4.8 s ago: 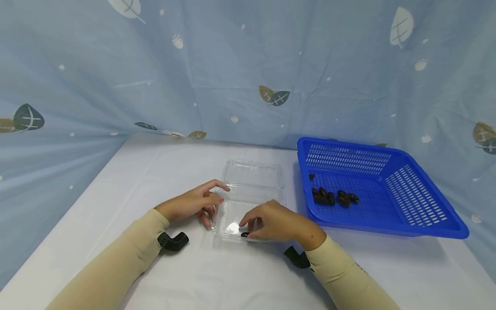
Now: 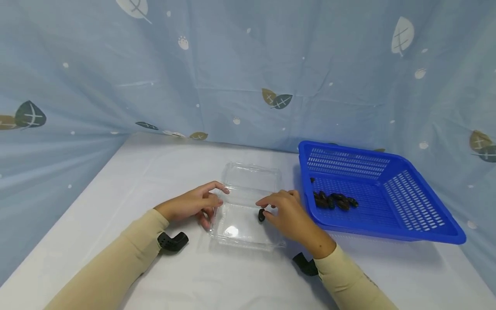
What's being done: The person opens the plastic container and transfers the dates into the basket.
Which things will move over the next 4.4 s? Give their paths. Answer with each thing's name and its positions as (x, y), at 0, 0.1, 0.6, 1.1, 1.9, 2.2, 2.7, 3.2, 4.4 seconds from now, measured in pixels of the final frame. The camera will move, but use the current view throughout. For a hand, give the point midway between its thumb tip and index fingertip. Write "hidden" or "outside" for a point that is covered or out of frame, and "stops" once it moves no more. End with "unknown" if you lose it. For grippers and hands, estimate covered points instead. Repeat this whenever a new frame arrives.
dark brown date: (261, 215) (261, 215) (262, 217) (259, 220) (253, 211) (255, 207) (256, 205) (306, 177) (337, 200)
right hand: (258, 212) (259, 213) (260, 217) (259, 224) (252, 214) (252, 211) (254, 209) (305, 181) (338, 206)

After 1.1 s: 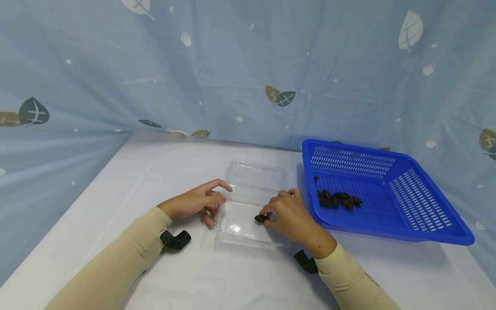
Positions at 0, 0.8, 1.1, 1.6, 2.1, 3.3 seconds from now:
dark brown date: (261, 219) (256, 210) (257, 206) (259, 204) (310, 176) (341, 199)
right hand: (262, 222) (255, 213) (254, 210) (257, 208) (309, 180) (342, 205)

